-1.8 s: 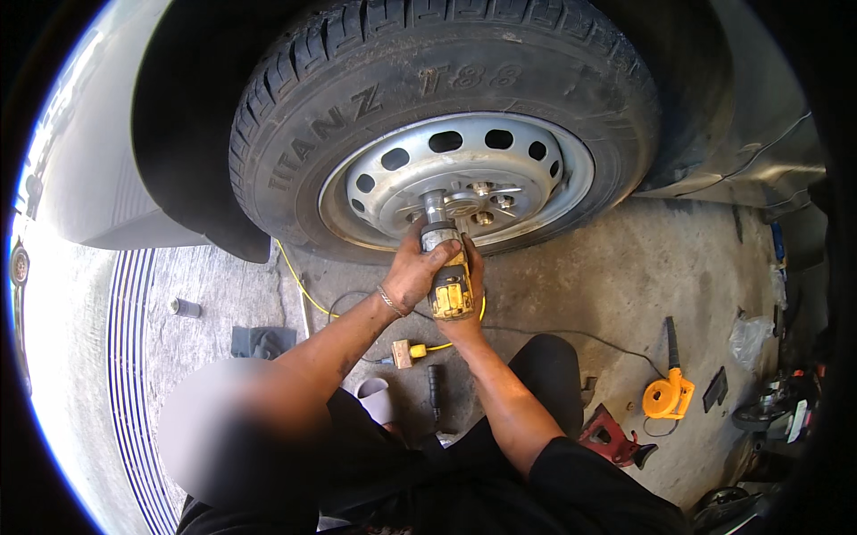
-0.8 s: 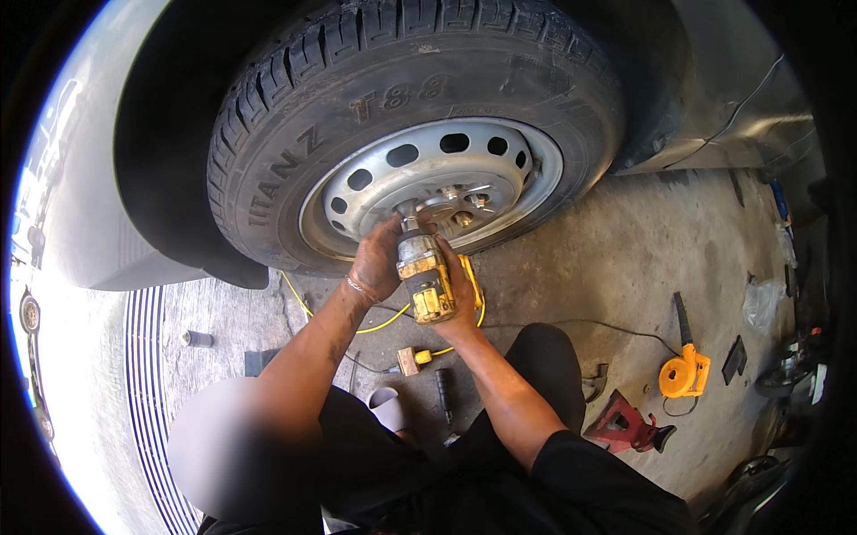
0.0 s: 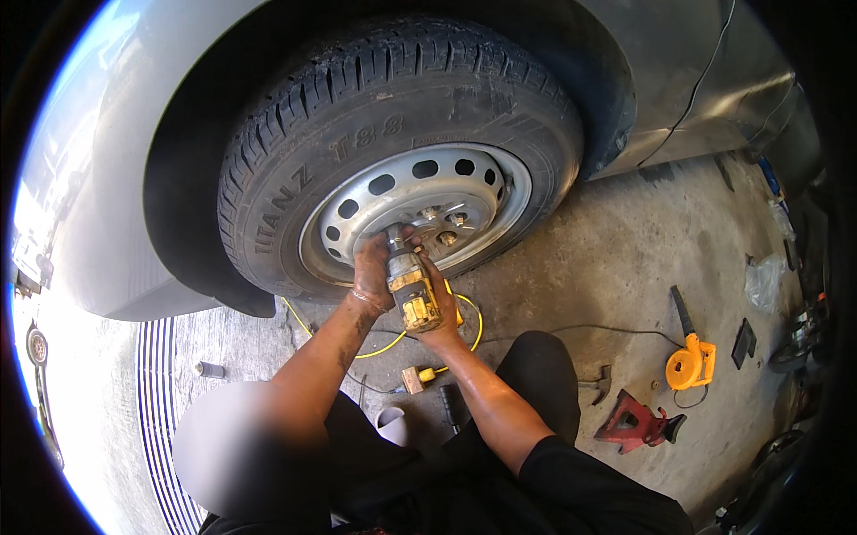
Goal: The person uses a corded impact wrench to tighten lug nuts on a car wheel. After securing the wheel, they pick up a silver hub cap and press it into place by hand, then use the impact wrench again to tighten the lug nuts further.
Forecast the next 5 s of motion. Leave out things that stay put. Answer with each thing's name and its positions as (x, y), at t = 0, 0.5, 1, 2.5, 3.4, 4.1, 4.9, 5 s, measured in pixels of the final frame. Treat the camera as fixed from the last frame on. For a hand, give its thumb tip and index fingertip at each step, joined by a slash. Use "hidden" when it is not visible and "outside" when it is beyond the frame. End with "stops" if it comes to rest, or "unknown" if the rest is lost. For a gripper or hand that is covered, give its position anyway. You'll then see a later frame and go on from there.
yellow corded impact wrench: (410, 285) (412, 285) (468, 309) (490, 275) (490, 266) (453, 304) stops
left hand: (382, 235)/(411, 230) (385, 232)/(411, 229) (449, 254)/(460, 264) (488, 233)/(482, 229) (478, 219)/(481, 226) (440, 261)/(446, 274) (448, 269)/(442, 282) (448, 270)/(441, 281)
right hand: (400, 309)/(424, 258) (397, 303)/(426, 256) (440, 319)/(453, 301) (464, 291)/(472, 280) (473, 279)/(490, 254) (448, 320)/(458, 290) (445, 312)/(452, 278) (445, 310)/(452, 278)

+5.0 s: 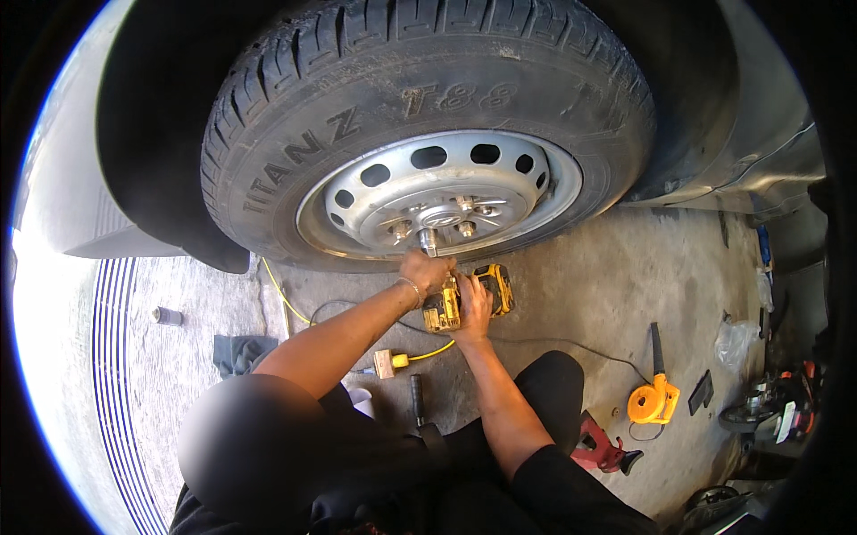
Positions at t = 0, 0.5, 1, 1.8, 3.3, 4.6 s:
yellow corded impact wrench: (447, 298) (446, 298) (445, 292) (424, 310) (427, 292) (425, 296)
left hand: (453, 261)/(441, 269) (451, 259)/(437, 265) (440, 230)/(433, 247) (437, 277)/(404, 261) (400, 289)/(399, 293) (393, 275)/(393, 279)
right hand: (440, 302)/(456, 270) (434, 306)/(454, 271) (437, 311)/(454, 265) (398, 322)/(431, 280) (395, 313)/(402, 301) (396, 316)/(400, 307)

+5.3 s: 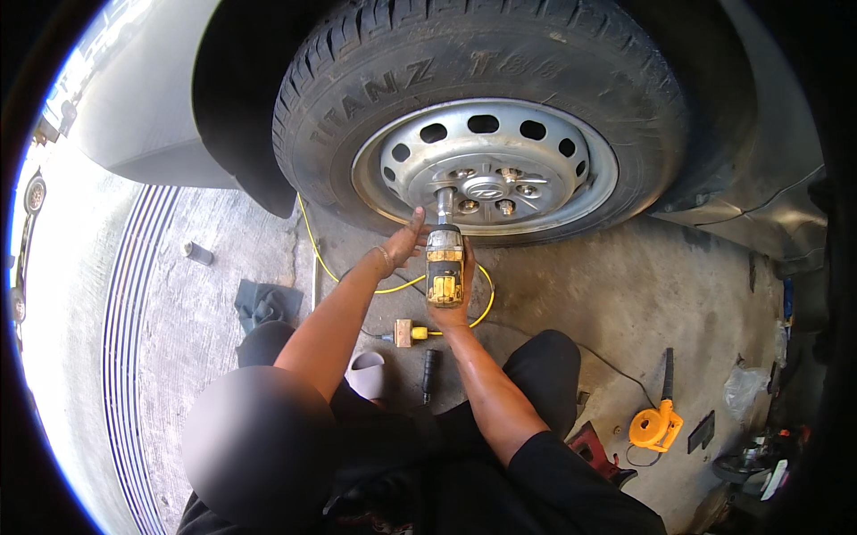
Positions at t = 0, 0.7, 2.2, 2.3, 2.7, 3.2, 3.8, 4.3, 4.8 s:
yellow corded impact wrench: (445, 265) (441, 259) (502, 255) (502, 255) (506, 251) (508, 289) (507, 277) (503, 273) (507, 267)
left hand: (423, 209)/(432, 229) (462, 243)/(453, 231) (531, 208)/(524, 213) (531, 206)/(525, 211) (530, 199)/(523, 205) (517, 226)/(519, 240) (526, 247)/(496, 234) (525, 243)/(496, 236) (524, 225)/(506, 229)
right hand: (427, 276)/(466, 242) (423, 270)/(462, 229) (465, 260)/(501, 239) (468, 257)/(503, 237) (479, 252)/(525, 226) (479, 286)/(500, 270) (476, 274)/(465, 262) (469, 264)/(470, 256) (471, 270)/(482, 262)

